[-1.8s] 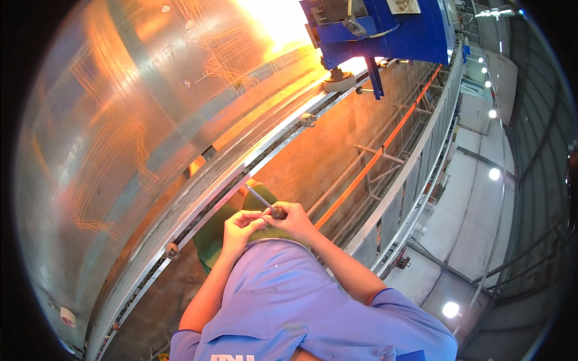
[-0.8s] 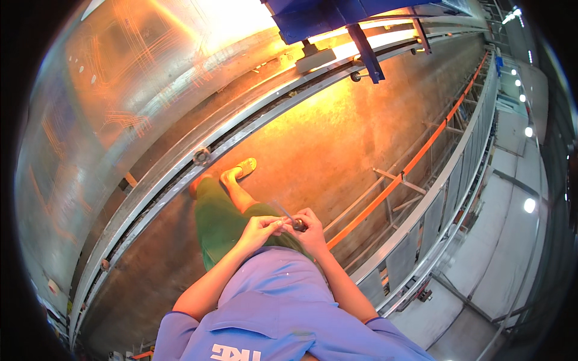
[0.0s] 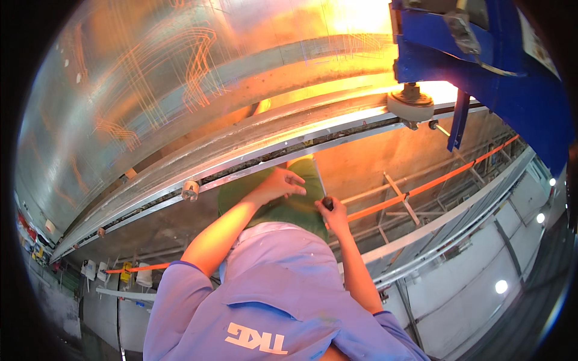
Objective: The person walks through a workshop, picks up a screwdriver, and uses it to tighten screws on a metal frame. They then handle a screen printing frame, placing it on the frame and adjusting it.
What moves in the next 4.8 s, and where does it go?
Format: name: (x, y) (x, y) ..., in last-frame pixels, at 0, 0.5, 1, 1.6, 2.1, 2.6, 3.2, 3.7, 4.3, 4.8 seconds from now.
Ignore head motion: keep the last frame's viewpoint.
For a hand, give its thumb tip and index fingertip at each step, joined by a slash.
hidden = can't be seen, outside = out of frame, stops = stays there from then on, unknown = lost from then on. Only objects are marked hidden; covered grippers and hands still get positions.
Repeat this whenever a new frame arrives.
red and black handled screwdriver: (325, 195) (349, 180) (360, 185) (356, 189) (355, 188) (364, 180) (367, 168) (365, 159) (371, 160) (371, 155)
left hand: (303, 190)/(300, 190) (306, 158)/(304, 173) (317, 155)/(316, 167) (316, 157)/(319, 157) (332, 155)/(331, 153) (339, 138)/(338, 139) (278, 134)/(282, 131) (212, 168)/(211, 162) (187, 185)/(191, 175) (160, 194)/(162, 175)
right hand: (316, 203)/(322, 206) (340, 187)/(345, 192) (352, 192)/(354, 198) (346, 196)/(348, 201) (346, 194)/(348, 200) (353, 187)/(355, 192) (357, 178)/(361, 184) (355, 166)/(361, 172) (363, 165)/(368, 171) (362, 161)/(368, 168)

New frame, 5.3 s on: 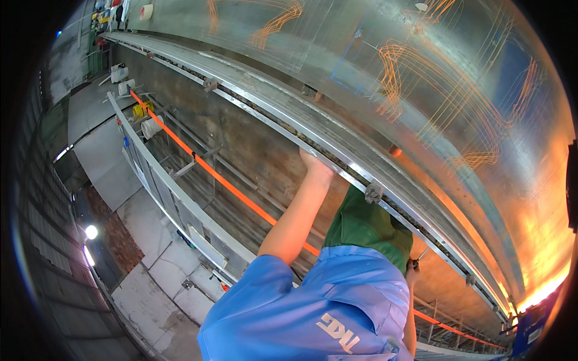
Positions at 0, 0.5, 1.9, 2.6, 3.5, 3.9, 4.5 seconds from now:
red and black handled screwdriver: (418, 259) (405, 246) (336, 186) (207, 118) (179, 110) (171, 111) (175, 113)
left hand: (304, 132)/(320, 120) (305, 125)/(320, 110) (262, 162)/(263, 161) (243, 141)/(246, 139) (204, 133)/(209, 134) (173, 76)/(173, 73) (176, 69)/(179, 67)
right hand: (411, 257)/(408, 261) (394, 247)/(392, 248) (328, 194)/(338, 192) (205, 129)/(214, 124) (186, 111)/(184, 106) (176, 113)/(175, 108) (180, 117)/(180, 112)

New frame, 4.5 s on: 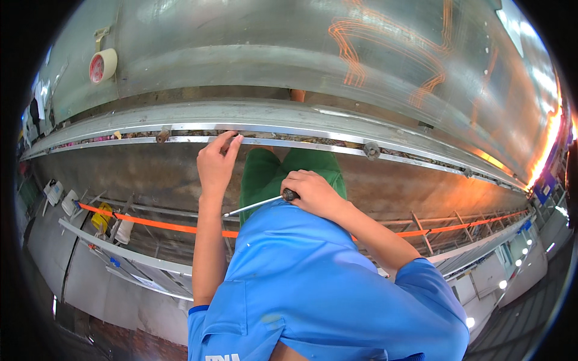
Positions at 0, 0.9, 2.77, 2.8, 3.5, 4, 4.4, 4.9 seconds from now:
red and black handled screwdriver: (277, 198) (282, 192) (257, 193) (254, 195) (207, 194) (162, 182) (145, 179) (125, 184)
left hand: (240, 138)/(235, 134) (228, 149)/(229, 146) (210, 206)/(209, 203) (200, 199)/(197, 195) (134, 120)/(136, 124) (130, 168)/(131, 173) (156, 199)/(161, 201) (139, 204)/(142, 201)
right hand: (292, 199)/(288, 193) (297, 195)/(292, 187) (274, 191)/(268, 188) (271, 192)/(265, 189) (219, 192)/(213, 190) (169, 178)/(163, 175) (150, 175)/(146, 172) (127, 179)/(122, 177)

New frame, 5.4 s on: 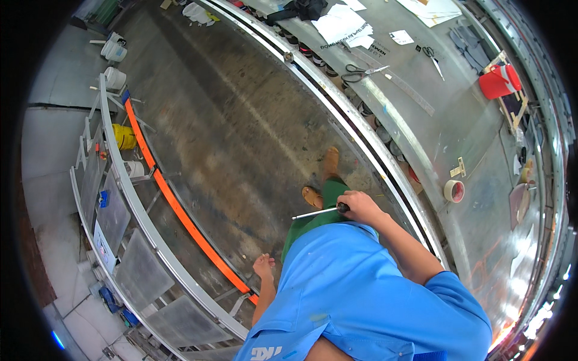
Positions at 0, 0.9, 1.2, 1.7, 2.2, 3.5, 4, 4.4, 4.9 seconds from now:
red and black handled screwdriver: (333, 209) (288, 128) (273, 115) (224, 86) (214, 75) (212, 14) (216, 18) (215, 2) (214, 5)
left hand: (266, 253)/(268, 255) (220, 178)/(224, 172) (222, 171)/(228, 173) (190, 141)/(195, 137) (193, 142)/(192, 143) (167, 99)/(168, 99) (170, 71)/(172, 71) (184, 55)/(185, 56) (195, 21)/(194, 22)
right hand: (346, 213)/(342, 207) (296, 133)/(295, 128) (281, 119)/(280, 114) (232, 88)/(231, 84) (221, 75)/(220, 72) (219, 12)/(216, 12) (224, 13)/(223, 14) (213, 5)/(217, 3) (206, 10)/(210, 10)

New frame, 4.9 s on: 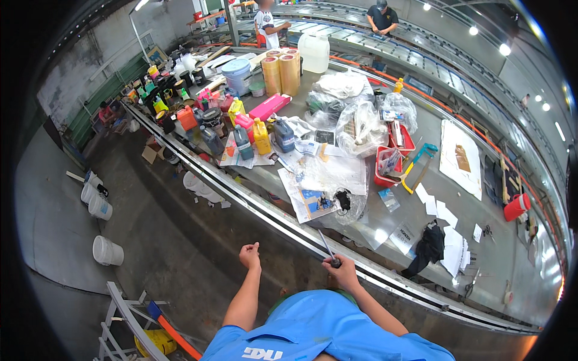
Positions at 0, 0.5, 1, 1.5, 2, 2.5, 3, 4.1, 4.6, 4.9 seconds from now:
red and black handled screwdriver: (331, 255) (326, 249) (319, 246) (326, 251) (324, 256) (296, 274) (311, 270) (333, 270) (336, 276) (335, 276)
small metal screw: hidden hidden hidden (273, 255) (277, 260) hidden hidden hidden (281, 236) (281, 240)
left hand: (255, 244)/(251, 244) (265, 245)/(268, 244) (297, 260)/(296, 255) (262, 255)/(271, 254) (268, 258)/(276, 259) (277, 271)/(280, 273) (289, 269)/(296, 267) (265, 221)/(275, 214) (269, 231)/(280, 231) (270, 235)/(280, 236)
right hand: (323, 264)/(325, 262) (315, 260)/(317, 258) (303, 255)/(304, 258) (305, 260)/(309, 265) (302, 267)/(302, 263) (296, 282)/(298, 274) (312, 279)/(313, 272) (338, 289)/(337, 268) (343, 298)/(347, 276) (347, 296)/(348, 275)

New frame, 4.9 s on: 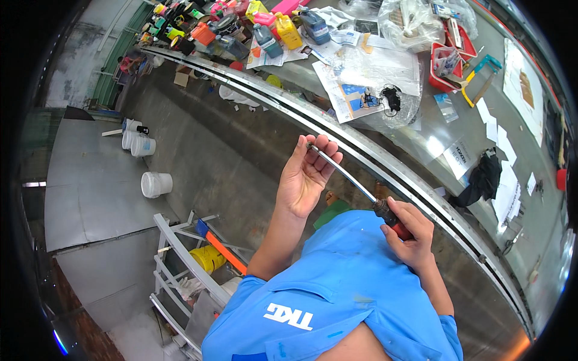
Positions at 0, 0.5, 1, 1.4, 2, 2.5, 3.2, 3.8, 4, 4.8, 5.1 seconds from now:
red and black handled screwdriver: (373, 199) (362, 204) (318, 208) (301, 222) (368, 177) (373, 195) (367, 203) (360, 213) (349, 223) (335, 226) (371, 202)
small metal screw: (310, 146) (297, 161) (318, 142) (332, 129) (350, 112) (366, 150) (348, 164) (343, 164) (322, 167) (289, 177) (335, 145)
left hand: (296, 140)/(308, 141) (283, 154)/(296, 152) (228, 169)/(240, 165) (195, 163)/(209, 176) (345, 110)/(355, 110) (359, 141)/(370, 147) (341, 161)/(353, 162) (335, 164)/(348, 162) (314, 172)/(328, 165) (284, 184)/(297, 174) (325, 148)/(346, 145)
right hand: (385, 227)/(390, 201) (379, 229)/(378, 203) (338, 238)/(332, 201) (339, 250)/(327, 214) (369, 203)/(369, 171) (372, 215)/(364, 198) (376, 212)/(368, 205) (417, 200)/(415, 194) (411, 196)/(409, 193) (407, 185)/(406, 180) (401, 185)/(402, 154)

